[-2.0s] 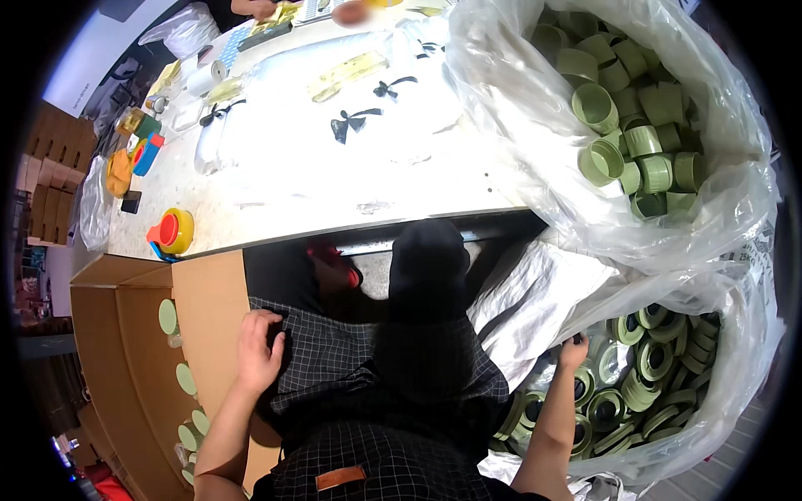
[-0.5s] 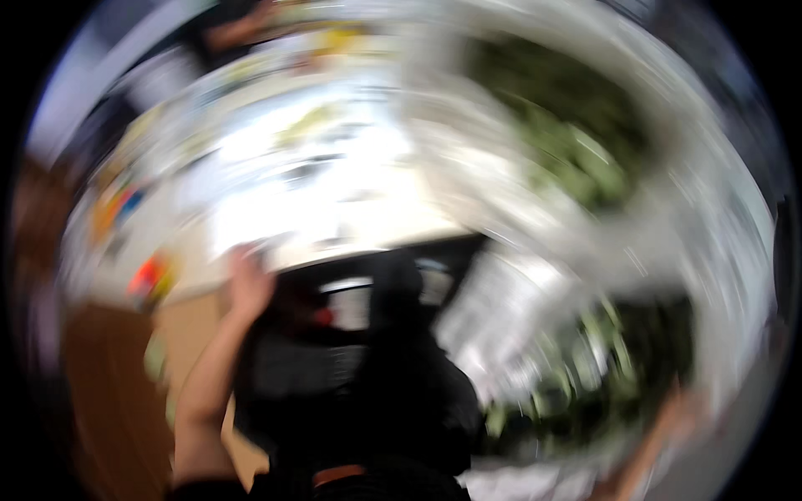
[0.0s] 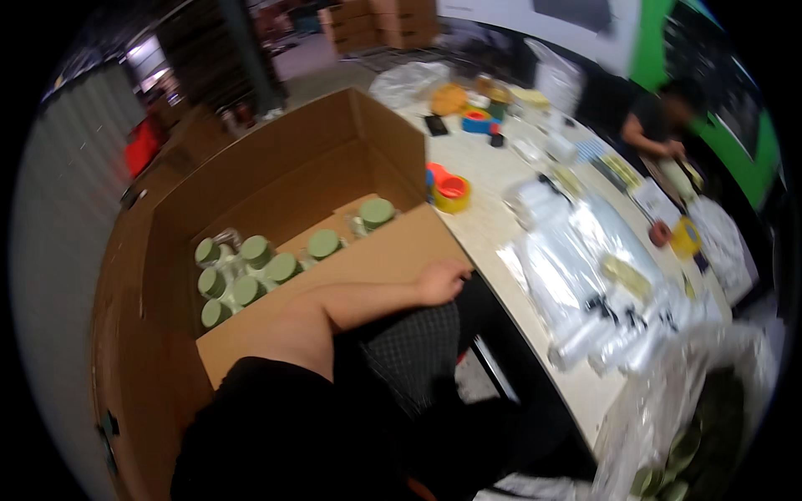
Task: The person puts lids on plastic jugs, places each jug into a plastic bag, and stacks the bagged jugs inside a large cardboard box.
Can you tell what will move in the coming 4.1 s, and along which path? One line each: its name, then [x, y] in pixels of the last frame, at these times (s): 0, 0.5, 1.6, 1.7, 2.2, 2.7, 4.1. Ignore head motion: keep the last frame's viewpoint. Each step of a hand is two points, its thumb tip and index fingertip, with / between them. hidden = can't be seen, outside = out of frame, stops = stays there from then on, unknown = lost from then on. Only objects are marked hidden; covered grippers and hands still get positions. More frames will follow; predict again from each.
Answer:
green cup-shaped lid: hidden hidden hidden hidden [654, 466] [474, 321] [468, 320]
left hand: [458, 283]/[464, 277] [490, 305]/[492, 291] [456, 272]/[455, 267] [455, 271]/[458, 259] [471, 305]/[472, 289] [486, 309]/[489, 292] [476, 303]/[480, 290]
right hand: [557, 434]/[574, 426] outside unknown

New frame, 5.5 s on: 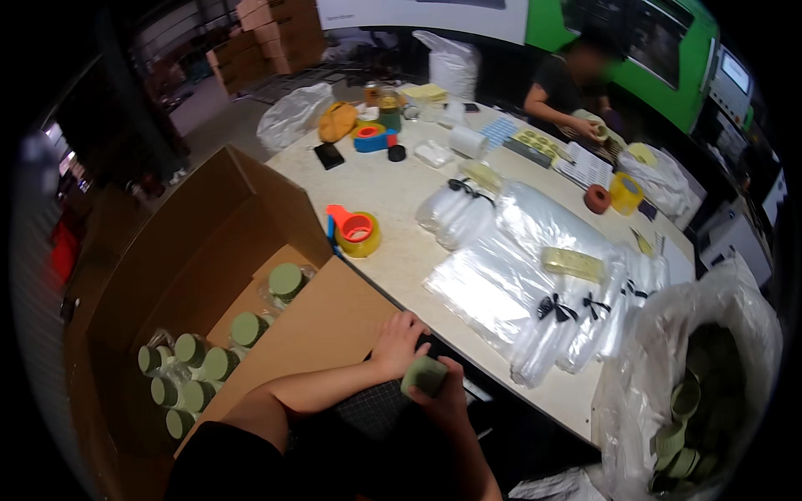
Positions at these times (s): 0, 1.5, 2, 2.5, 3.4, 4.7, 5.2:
green cup-shaped lid: [424, 377] [467, 390] [534, 445] hidden hidden hidden [398, 443]
light green plastic jug: [593, 127] [491, 292] [496, 396] [493, 495] [449, 476] [464, 469] [447, 465]
green ring-shaped base lid: hidden hidden hidden hidden [501, 469] [516, 478] [505, 482]
left hand: [425, 346]/[423, 332] [432, 240]/[440, 248] [399, 319]/[414, 308] [504, 455]/[500, 446] [429, 452]/[454, 445] [436, 476]/[466, 448] [518, 343]/[515, 336]
right hand: [408, 391]/[433, 363] [466, 401]/[482, 374] [530, 457]/[561, 423] outside outside/[513, 475] [529, 461]/[533, 427] [528, 455]/[521, 427]

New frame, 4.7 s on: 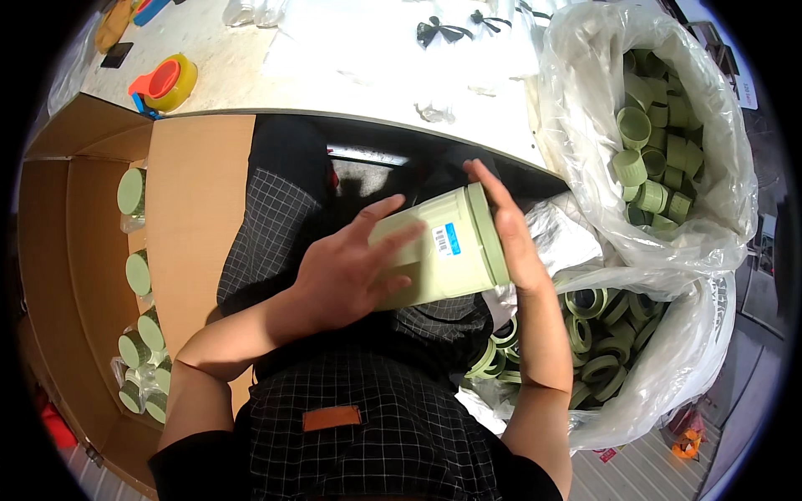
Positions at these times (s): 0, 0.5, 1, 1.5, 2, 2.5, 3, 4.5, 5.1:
green cup-shaped lid: hidden [331, 266] hidden hidden hidden [276, 304] [132, 299] hidden hidden
light green plastic jug: [426, 250] [403, 258] [399, 252] [399, 252] [411, 248] [187, 183] [151, 300] hidden hidden
green ring-shaped base lid: [489, 234] [479, 244] [461, 245] [461, 245] [465, 244] [114, 110] hidden hidden hidden
clear plastic bag: hidden [369, 57] [383, 65] [416, 106] [488, 215] [160, 183] [149, 301] hidden hidden
green cup-shaped lid: hidden hidden hidden hidden hidden hidden hidden [409, 101] [339, 154]
left hand: [401, 277]/[412, 224] [405, 71]/[397, 65] [379, 29]/[389, 42] [433, 101]/[433, 120] [401, 250]/[417, 185] [206, 271]/[186, 257] [158, 311]/[165, 308] [314, 142]/[306, 141] [332, 144]/[330, 122]
right hand: [499, 209]/[478, 166] [493, 201]/[463, 171] [457, 117]/[449, 106] [464, 140]/[468, 130] [477, 263]/[472, 243] [280, 310]/[261, 247] [339, 283]/[325, 253] [419, 103]/[442, 87] [337, 153]/[357, 124]

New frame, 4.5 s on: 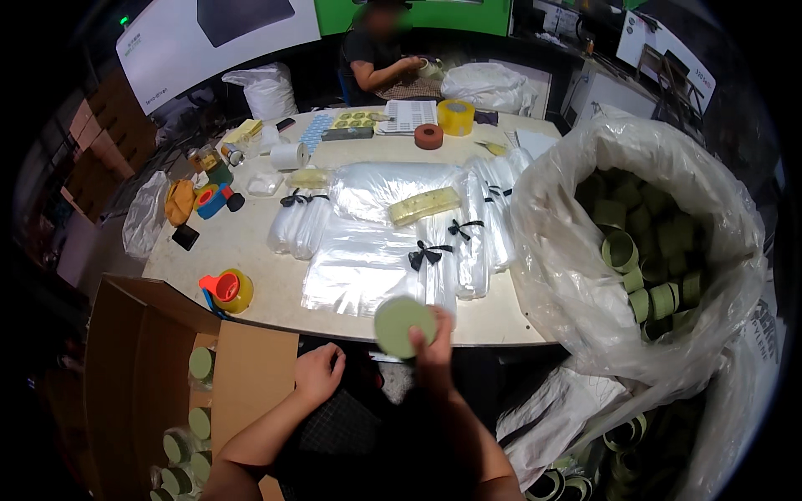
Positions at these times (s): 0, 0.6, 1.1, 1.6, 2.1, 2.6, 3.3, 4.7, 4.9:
green cup-shaped lid: [405, 327] [367, 367] stops
left hand: [345, 359]/[339, 358] [358, 361]/[355, 344] [360, 364]/[358, 349] stops
right hand: [410, 329]/[430, 308] [364, 368]/[381, 341] [361, 374]/[382, 341] stops

